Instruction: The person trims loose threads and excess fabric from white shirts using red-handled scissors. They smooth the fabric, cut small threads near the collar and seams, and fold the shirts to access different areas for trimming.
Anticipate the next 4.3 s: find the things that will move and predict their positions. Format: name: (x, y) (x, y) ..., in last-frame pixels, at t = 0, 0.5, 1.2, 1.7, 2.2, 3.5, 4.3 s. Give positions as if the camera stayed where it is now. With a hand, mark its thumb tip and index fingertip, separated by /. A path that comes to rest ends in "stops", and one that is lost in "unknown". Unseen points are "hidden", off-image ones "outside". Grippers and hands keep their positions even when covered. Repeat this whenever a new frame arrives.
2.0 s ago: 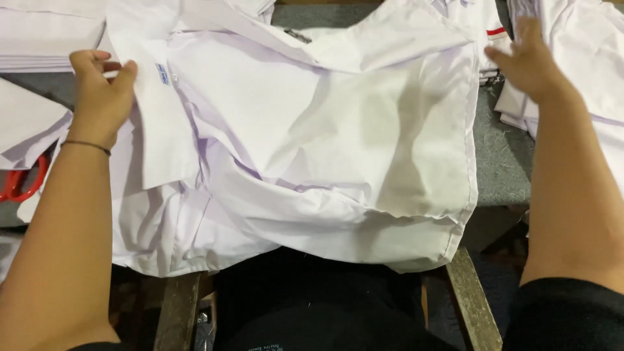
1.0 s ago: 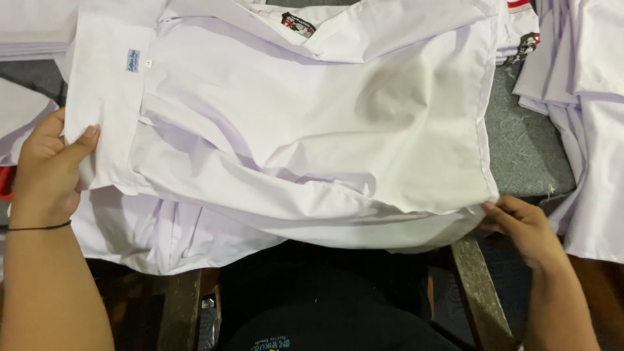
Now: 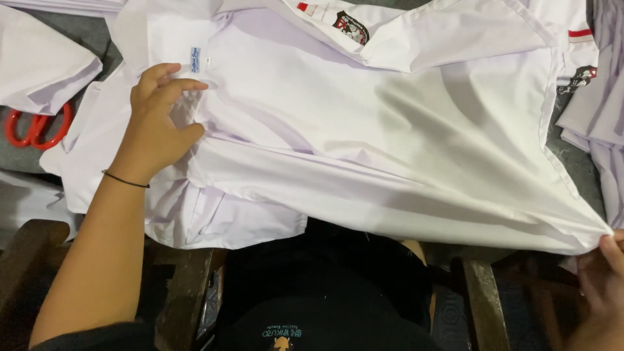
white shirt with crest and flag patch: (351, 117) (332, 128) (330, 129) (329, 124) (334, 125) (329, 117) (326, 120)
left hand: (196, 128)/(206, 92) (157, 149)/(177, 117) (234, 149)/(235, 122) (411, 179)/(401, 155) (393, 202)/(403, 182) (340, 159)/(326, 123) (342, 159)/(328, 124)
right hand: (602, 235)/(600, 235) (551, 240)/(545, 243) (527, 241)/(514, 232) (515, 243)/(502, 231) (545, 231)/(547, 242) (430, 117)/(443, 91) (513, 117)/(531, 107)

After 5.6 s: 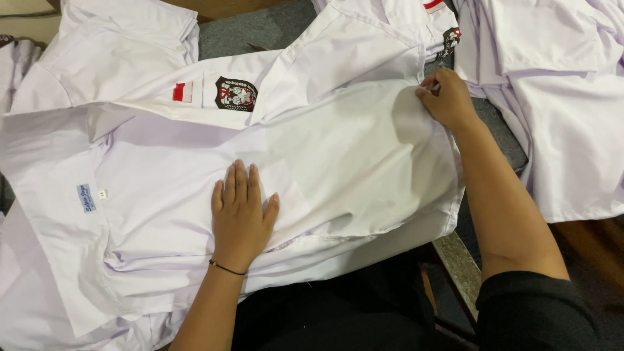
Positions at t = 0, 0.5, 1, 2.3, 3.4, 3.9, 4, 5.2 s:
white shirt with crest and flag patch: (249, 164) (248, 164) (247, 163) (248, 163) (246, 164) (245, 168) (245, 166) (248, 189)
red-handled scissors: (257, 48) (257, 48) (257, 48) (257, 48) (257, 48) (257, 48) (257, 48) (291, 60)
left hand: (275, 197)/(253, 168) (274, 197)/(252, 169) (274, 197)/(252, 169) (273, 197)/(254, 167) (369, 161)/(365, 124) (424, 91)/(424, 79) (424, 84)/(420, 81) (420, 97)/(422, 90)
right hand: (421, 92)/(425, 88) (439, 79)/(441, 82) (426, 91)/(426, 91) (438, 80)/(434, 84) (430, 84)/(429, 84) (427, 81)/(431, 82) (424, 80)/(428, 80) (301, 73)/(303, 51)

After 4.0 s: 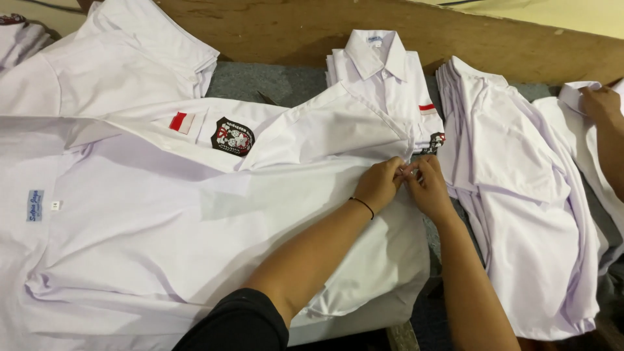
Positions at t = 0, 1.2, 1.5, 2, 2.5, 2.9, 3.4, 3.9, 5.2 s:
white shirt with crest and flag patch: (219, 207) (216, 217) (212, 215) (208, 211) (211, 209) (218, 214) (218, 211) stops
red-handled scissors: (268, 100) (291, 118) (294, 97) (390, 34) (438, 199) (429, 224) (424, 218) (427, 217) (465, 214)
left hand: (405, 175)/(403, 171) (400, 183)/(403, 177) (400, 182)/(404, 175) (395, 181)/(395, 173) (400, 172)/(392, 175) (401, 168)/(394, 171) (401, 166)/(394, 170) (397, 168)/(394, 170) (398, 157)/(392, 167)
right hand: (406, 171)/(410, 173) (299, 135)/(306, 116) (295, 114)/(306, 97) (388, 8)/(400, 13) (470, 200)/(422, 214) (458, 217)/(418, 244) (450, 211)/(415, 239) (463, 210)/(415, 234) (454, 219)/(460, 229)

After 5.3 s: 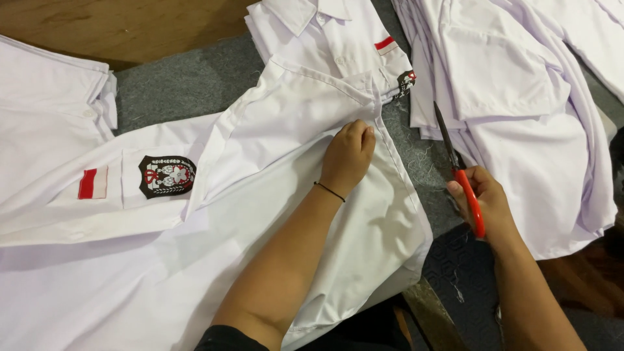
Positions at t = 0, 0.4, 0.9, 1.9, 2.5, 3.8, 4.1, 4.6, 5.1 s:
white shirt with crest and flag patch: (175, 275) (180, 273) (184, 275) (195, 296) (184, 273) (186, 300) (185, 301) (186, 314) (178, 309)
red-handled scissors: (458, 172) (466, 172) (449, 176) (450, 182) (450, 182) (450, 182) (450, 182) (448, 181) (477, 199)
left hand: (369, 129)/(363, 141) (418, 182)/(446, 167) (389, 161)/(391, 139) outside/(369, 340) outside/(215, 346) (436, 260)/(435, 264) (434, 253)/(428, 255) (443, 267)/(430, 264) (425, 276)/(415, 276)
right hand: (449, 182)/(459, 188) (459, 182)/(458, 186) (445, 193)/(466, 179) (448, 251)/(448, 253) (416, 278)/(432, 281) (478, 255)/(473, 262) (484, 243)/(479, 248) (453, 213)/(471, 198) (471, 227)/(471, 224)

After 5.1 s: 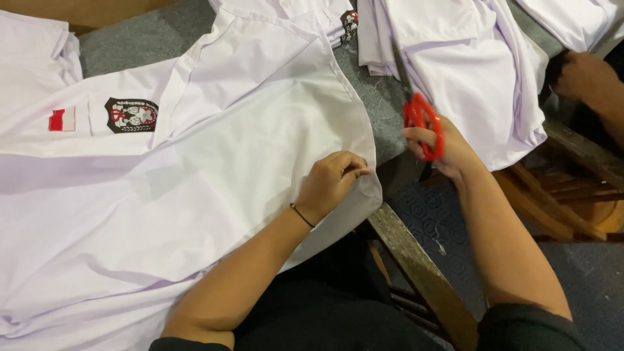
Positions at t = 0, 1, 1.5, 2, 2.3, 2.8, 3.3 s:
red-handled scissors: (413, 105) (391, 228) (390, 221) (392, 221) (392, 222) (392, 223) (418, 199)
left hand: (369, 169)/(362, 170) (356, 160)/(354, 165) (357, 159)/(353, 167) (362, 160)/(357, 167) (359, 158)/(354, 167) (358, 160)/(353, 167) (344, 150)/(346, 162)
right hand: (409, 127)/(410, 127) (419, 241)/(400, 274) (421, 234)/(393, 266) (430, 231)/(381, 236) (430, 232)/(382, 237) (430, 234)/(381, 239) (422, 223)/(410, 206)

